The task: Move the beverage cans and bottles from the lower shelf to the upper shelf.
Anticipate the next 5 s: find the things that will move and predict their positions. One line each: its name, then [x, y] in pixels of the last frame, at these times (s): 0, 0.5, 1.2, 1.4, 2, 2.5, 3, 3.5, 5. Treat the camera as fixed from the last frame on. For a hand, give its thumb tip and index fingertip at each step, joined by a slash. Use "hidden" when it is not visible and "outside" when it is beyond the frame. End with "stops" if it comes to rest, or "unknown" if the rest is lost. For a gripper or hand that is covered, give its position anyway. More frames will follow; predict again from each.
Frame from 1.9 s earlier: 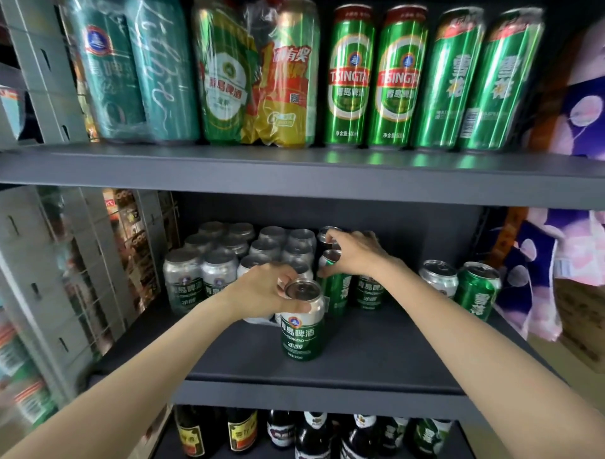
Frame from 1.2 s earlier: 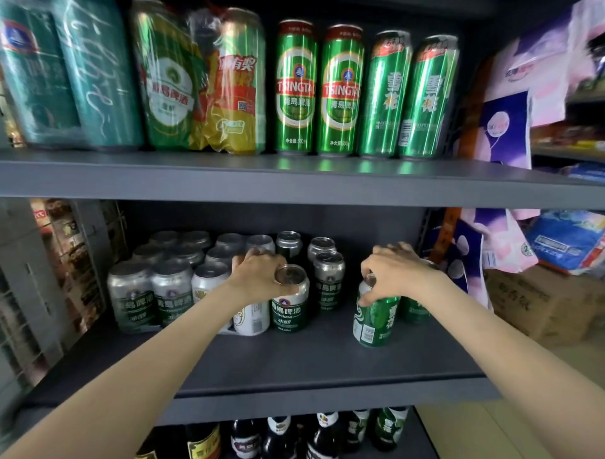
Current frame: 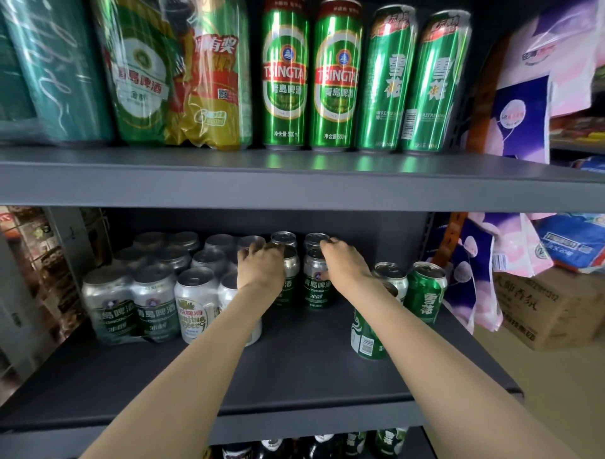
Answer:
green Snow beer can: [369, 331] [375, 319] [373, 321] [374, 323] [308, 309] [307, 311] [363, 333] [395, 316] [384, 301]
silver and green Tsingtao can: [390, 282] [391, 285] [392, 290] [394, 290] [357, 308] [349, 308] [350, 283] [349, 299] [280, 301]
left hand: [274, 261]/[282, 246] [260, 302]/[268, 275] [383, 317]/[366, 275] [383, 324]/[372, 279] [306, 307]/[311, 263] [320, 305]/[311, 270] [366, 328]/[373, 280] [352, 295]/[346, 256] [287, 293]/[282, 265]
right hand: [327, 270]/[325, 246] [364, 311]/[362, 272] [396, 302]/[384, 266] [392, 303]/[388, 270] [360, 314]/[355, 279] [339, 316]/[347, 271] [371, 352]/[365, 294] [388, 320]/[401, 283] [315, 254]/[320, 232]

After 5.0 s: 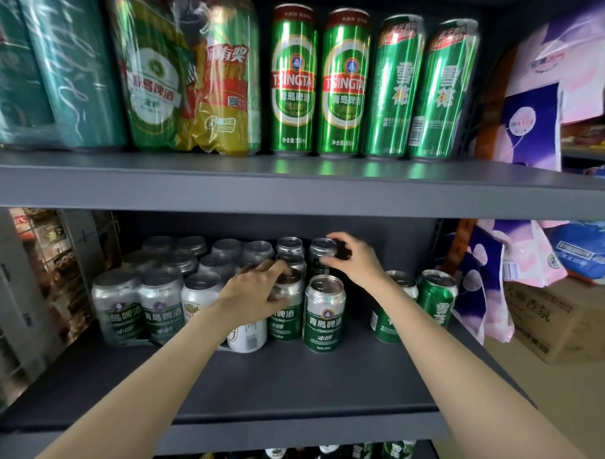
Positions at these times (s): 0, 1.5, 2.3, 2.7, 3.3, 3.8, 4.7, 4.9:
green Snow beer can: [390, 310] [390, 310] [361, 291] [363, 273] stops
silver and green Tsingtao can: [324, 314] [328, 306] [330, 306] [330, 306] [330, 306] [333, 307] [334, 304] [332, 298]
silver and green Tsingtao can: [285, 306] [287, 306] [286, 306] [285, 303] [287, 304] [275, 286] stops
green Snow beer can: [435, 298] [435, 298] [435, 298] [435, 298] [376, 317] [371, 313] [371, 304] [371, 303]
left hand: [293, 298]/[288, 270] [299, 297]/[289, 270] [301, 294]/[289, 268] [301, 293]/[289, 266] [300, 294]/[289, 267] [341, 315]/[342, 268] [329, 320]/[332, 276] [324, 312]/[326, 267]
right hand: [321, 260]/[326, 238] [328, 306]/[325, 266] [366, 293]/[357, 262] [387, 285]/[387, 246] [375, 318]/[362, 275] [385, 318]/[370, 271] [374, 318]/[372, 263] [373, 319]/[378, 272]

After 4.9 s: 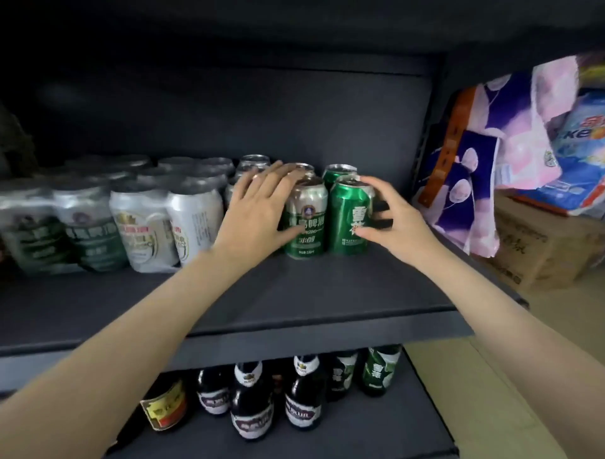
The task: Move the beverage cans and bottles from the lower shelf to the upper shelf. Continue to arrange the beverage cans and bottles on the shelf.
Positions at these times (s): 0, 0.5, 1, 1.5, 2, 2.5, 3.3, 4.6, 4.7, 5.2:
green Snow beer can: [350, 216] [338, 218] stops
green Snow beer bottle: [380, 369] [380, 369] [380, 369] [383, 344] [399, 344] [402, 339] [402, 335] [399, 327] stops
green Snow beer bottle: [341, 374] [341, 374] [341, 374] [341, 374] [349, 349] [348, 342] [353, 342] [348, 336] [349, 334] [358, 337]
left hand: [295, 229]/[295, 172] [316, 242]/[294, 205] [322, 427]/[319, 394] [323, 394]/[307, 360] [366, 376]/[332, 333] [361, 357]/[326, 321] [369, 353]/[334, 319] [355, 393]/[323, 361] [357, 391]/[323, 359] [365, 391]/[334, 363]
right hand: [353, 231]/[357, 175] [382, 238]/[383, 188] [429, 431]/[411, 396] [369, 369]/[390, 346] [385, 373]/[402, 345] [389, 370]/[405, 340] [394, 391]/[409, 363] [383, 385]/[401, 363] stops

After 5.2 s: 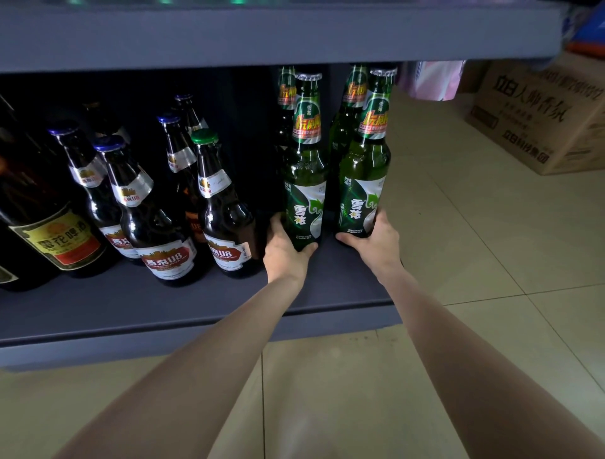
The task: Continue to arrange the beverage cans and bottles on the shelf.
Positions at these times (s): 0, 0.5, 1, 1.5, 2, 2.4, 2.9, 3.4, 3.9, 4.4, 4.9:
brown Yanjing bottle with green cap: [225, 210] [225, 210] [225, 210] [225, 210] [225, 210] [225, 210] [225, 215] [241, 194] [231, 190] [236, 178] [242, 170]
left hand: [314, 241]/[280, 211] [312, 240]/[279, 209] [310, 243]/[277, 207] [321, 233]/[278, 207] [320, 234]/[275, 211] [283, 253]/[275, 252] [194, 276]/[181, 271] [196, 262]/[142, 241] stops
right hand: [337, 234]/[363, 217] [334, 232]/[363, 213] [348, 245]/[376, 207] [339, 236]/[361, 207] [339, 238]/[357, 208] [349, 246]/[368, 222] [219, 267]/[253, 220] [231, 237]/[273, 207] [224, 234]/[265, 204] [232, 219]/[271, 205] [240, 216]/[275, 207]

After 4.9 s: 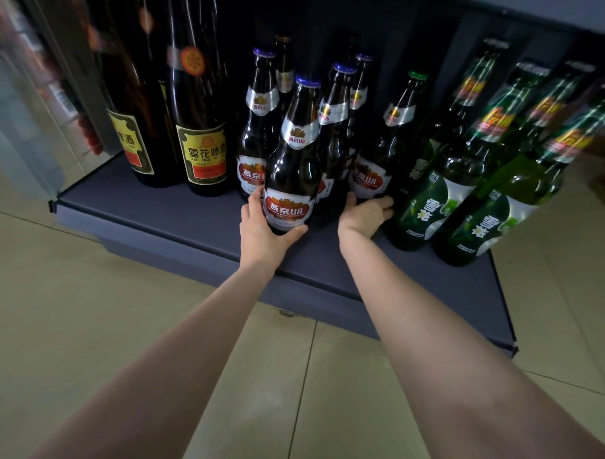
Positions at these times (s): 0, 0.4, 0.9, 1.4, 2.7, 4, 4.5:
brown Yanjing bottle with green cap: [383, 149] [387, 141] [400, 112] stops
brown Yanjing bottle with blue cap: [293, 163] [294, 161] [293, 163] [384, 175] [377, 166] [378, 170] [383, 167]
left hand: [305, 223]/[263, 184] [305, 224]/[263, 183] [307, 223]/[262, 184] [385, 228]/[346, 187] [376, 220]/[340, 187] [322, 218]/[288, 188] [322, 205]/[296, 171]
right hand: [352, 193]/[386, 198] [365, 187]/[391, 189] [342, 215]/[373, 204] [394, 241]/[433, 226] [399, 231]/[428, 220] [354, 235]/[388, 217] [346, 211]/[386, 206]

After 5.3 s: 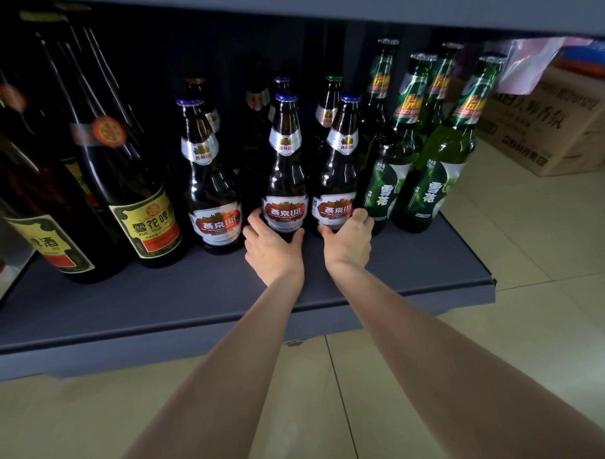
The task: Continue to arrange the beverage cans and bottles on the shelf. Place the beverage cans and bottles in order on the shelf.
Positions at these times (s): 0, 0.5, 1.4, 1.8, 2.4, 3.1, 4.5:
brown Yanjing bottle with blue cap: [285, 172] [285, 172] [285, 172] [285, 172] [285, 172] [297, 190] [313, 195]
brown Yanjing bottle with blue cap: [210, 182] [210, 184] [210, 185] [238, 209] [391, 208] [393, 207] [383, 207]
brown Yanjing bottle with orange cap: [205, 118] [205, 118] [205, 118] [205, 118] [205, 118] [205, 118] [209, 182]
left hand: [299, 228]/[258, 212] [224, 248]/[183, 223] [240, 238]/[190, 214] [268, 268]/[220, 229] [314, 243]/[283, 224] [319, 232]/[276, 197] [227, 254]/[184, 213]
right hand: [323, 222]/[352, 215] [229, 253]/[252, 220] [269, 243]/[296, 225] [250, 255]/[273, 197] [367, 224]/[395, 185] [366, 232]/[390, 194] [197, 218]/[236, 181]

